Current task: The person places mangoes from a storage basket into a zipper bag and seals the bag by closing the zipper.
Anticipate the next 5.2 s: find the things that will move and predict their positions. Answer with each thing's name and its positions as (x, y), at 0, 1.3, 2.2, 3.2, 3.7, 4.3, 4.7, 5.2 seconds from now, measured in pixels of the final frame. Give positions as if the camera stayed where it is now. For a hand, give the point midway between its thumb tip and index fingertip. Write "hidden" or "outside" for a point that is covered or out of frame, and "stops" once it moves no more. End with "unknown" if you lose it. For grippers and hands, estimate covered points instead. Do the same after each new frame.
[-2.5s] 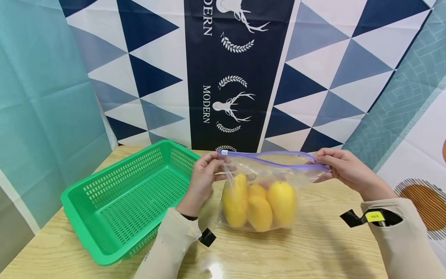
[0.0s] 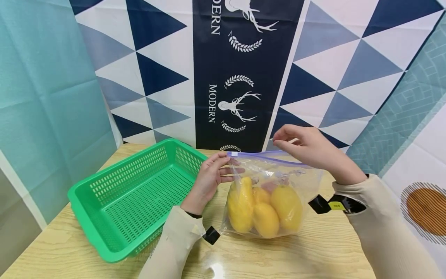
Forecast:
right hand: (282, 143) (244, 158) (246, 158) (255, 158) (261, 157) (267, 157) (273, 157) (278, 157)

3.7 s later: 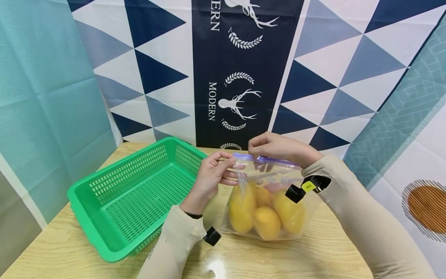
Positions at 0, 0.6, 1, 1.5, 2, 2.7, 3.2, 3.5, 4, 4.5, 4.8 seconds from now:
left hand: (242, 159) (241, 158) (239, 158) (238, 157) (237, 157) (236, 156) stops
right hand: (262, 156) (268, 156) (273, 156) (279, 156) (284, 156) (291, 155) (298, 156) (300, 156) (306, 155) (312, 156) (317, 156)

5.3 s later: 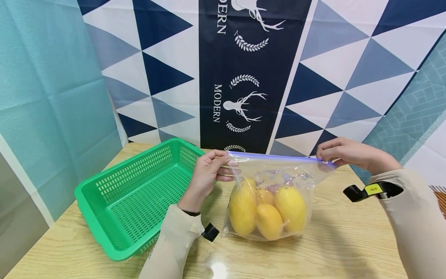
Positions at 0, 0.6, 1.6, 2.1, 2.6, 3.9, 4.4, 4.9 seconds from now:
clear zipper bag of mangoes: (272, 197) (272, 197) (269, 198) (270, 199) (275, 207) (269, 206) stops
left hand: (237, 156) (236, 156) (246, 164) (252, 168) (250, 165) (239, 164) (236, 161) unknown
right hand: (329, 160) (334, 162) (327, 172) (327, 181) (335, 181) (318, 177) (317, 178) unknown

